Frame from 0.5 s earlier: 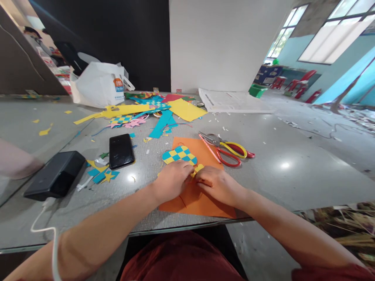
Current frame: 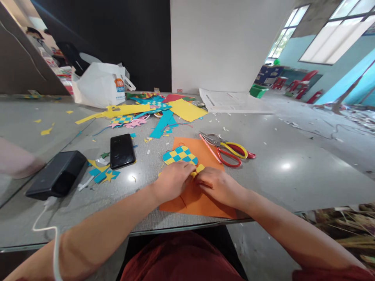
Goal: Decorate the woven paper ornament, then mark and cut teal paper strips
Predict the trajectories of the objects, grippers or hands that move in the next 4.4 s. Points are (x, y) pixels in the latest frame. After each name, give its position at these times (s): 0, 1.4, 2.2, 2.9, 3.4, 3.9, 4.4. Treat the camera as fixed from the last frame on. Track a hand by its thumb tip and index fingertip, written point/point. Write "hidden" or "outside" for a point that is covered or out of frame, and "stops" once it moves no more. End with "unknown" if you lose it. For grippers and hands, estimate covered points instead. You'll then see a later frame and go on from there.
left hand: (189, 174)/(193, 174) (189, 172)/(195, 168) (190, 175)/(189, 181) (188, 175)/(192, 179) (179, 163)/(185, 166) (159, 176)/(164, 175) (158, 178)/(160, 177)
right hand: (200, 183)/(199, 187) (198, 185)/(200, 191) (195, 203)/(204, 195) (196, 183)/(199, 185) (194, 185)/(195, 184) (200, 177)/(201, 180) (201, 174)/(202, 179)

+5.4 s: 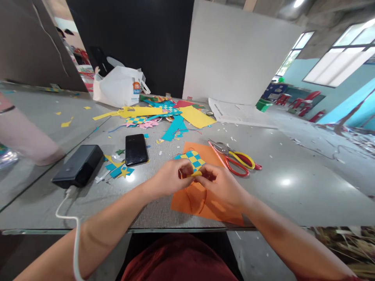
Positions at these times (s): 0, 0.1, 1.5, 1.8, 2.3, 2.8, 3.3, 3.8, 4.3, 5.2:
left hand: (196, 178)/(190, 176) (196, 177)/(192, 174) (182, 199)/(182, 199) (193, 195)/(189, 197) (198, 176)/(192, 179) (198, 174)/(191, 179) (198, 175)/(189, 180) (199, 174)/(190, 176) (200, 170)/(195, 173) (196, 155)/(194, 158)
right hand: (194, 177)/(195, 180) (196, 176)/(195, 179) (201, 174)/(203, 177) (201, 174)/(201, 176) (195, 177)/(197, 179) (195, 173)/(199, 178) (196, 172)/(198, 175) (195, 174)/(197, 179) (221, 140)/(224, 142) (205, 133)/(207, 135)

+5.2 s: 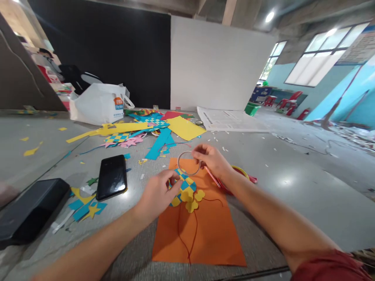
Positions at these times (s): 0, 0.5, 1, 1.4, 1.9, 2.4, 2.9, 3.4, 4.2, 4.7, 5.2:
thin roll of white tape: (189, 163) (172, 167) (173, 166) (176, 167) (179, 171) (181, 172) (183, 172) (184, 175) (189, 177) (193, 179) (178, 179)
left hand: (182, 181)/(181, 183) (174, 167)/(170, 173) (168, 163)/(167, 169) (178, 178)/(182, 182) (171, 174)/(166, 178) (180, 173)/(179, 181) (180, 176)/(178, 178) (173, 186)/(178, 185) (178, 180)/(184, 173) (180, 180)/(180, 182) (176, 175)/(171, 176)
right hand: (190, 152)/(194, 153) (174, 175)/(177, 175) (180, 173)/(180, 175) (175, 181)/(185, 183) (186, 176)/(187, 178) (184, 175)/(187, 176) (184, 175)/(186, 175) (180, 177)/(184, 181) (181, 165)/(186, 171) (183, 160)/(187, 172) (180, 165)/(185, 169)

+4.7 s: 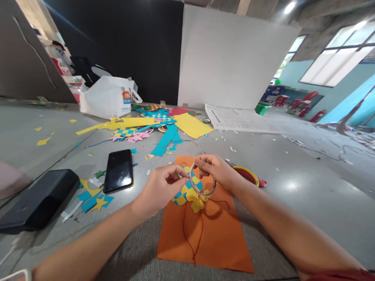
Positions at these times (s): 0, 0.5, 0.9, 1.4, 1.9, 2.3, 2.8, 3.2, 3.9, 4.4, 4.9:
yellow paper flower: (193, 196) (193, 196) (193, 196) (193, 196) (193, 196) (193, 196) (193, 196) (193, 196) (188, 196) (187, 195) (185, 194)
thin roll of white tape: (203, 179) (186, 178) (182, 171) (187, 164) (190, 166) (190, 165) (206, 154) stops
left hand: (188, 179)/(187, 181) (184, 173)/(179, 174) (181, 169)/(177, 171) (182, 171)/(180, 175) (183, 177)/(181, 183) (185, 179)/(182, 183) (188, 173)/(180, 179) (189, 176)/(181, 180) (186, 198)/(190, 195) (188, 198)/(189, 198) (188, 195)/(191, 200)
right hand: (192, 159)/(194, 170) (189, 163)/(192, 167) (179, 180)/(180, 180) (189, 173)/(191, 176) (193, 176)/(199, 177) (193, 174)/(197, 174) (207, 157)/(204, 155) (192, 172)/(194, 173) (199, 165)/(201, 167) (196, 174)/(199, 174) (194, 176)/(199, 176)

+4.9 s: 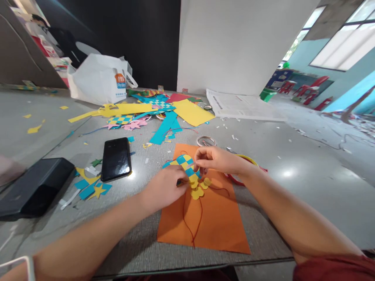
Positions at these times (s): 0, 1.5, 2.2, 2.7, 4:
yellow paper flower: (184, 182) (186, 169) stops
left hand: (186, 183)/(190, 188) (185, 167)/(187, 172) (185, 164)/(186, 167) (186, 165)/(186, 166) (188, 168)/(184, 165)
right hand: (193, 164)/(198, 165) (190, 169)/(193, 171) (188, 167)/(192, 170) (189, 164)/(192, 168) (185, 164)/(188, 166)

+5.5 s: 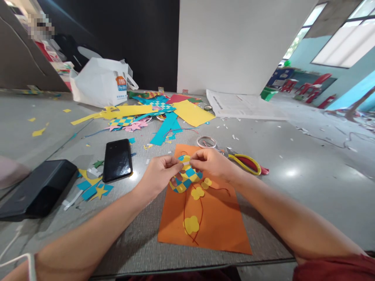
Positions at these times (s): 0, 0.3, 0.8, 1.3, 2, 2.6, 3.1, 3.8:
yellow paper flower: (186, 165) (186, 164) (187, 166) (187, 165) (186, 163) (186, 164) (186, 166) (187, 172)
left hand: (188, 164)/(182, 170) (184, 165)/(182, 170) (187, 169)/(184, 173) (186, 170)/(184, 173) (184, 168)/(185, 169) (185, 168)/(182, 172) (187, 170)/(186, 176) (186, 173)/(185, 180)

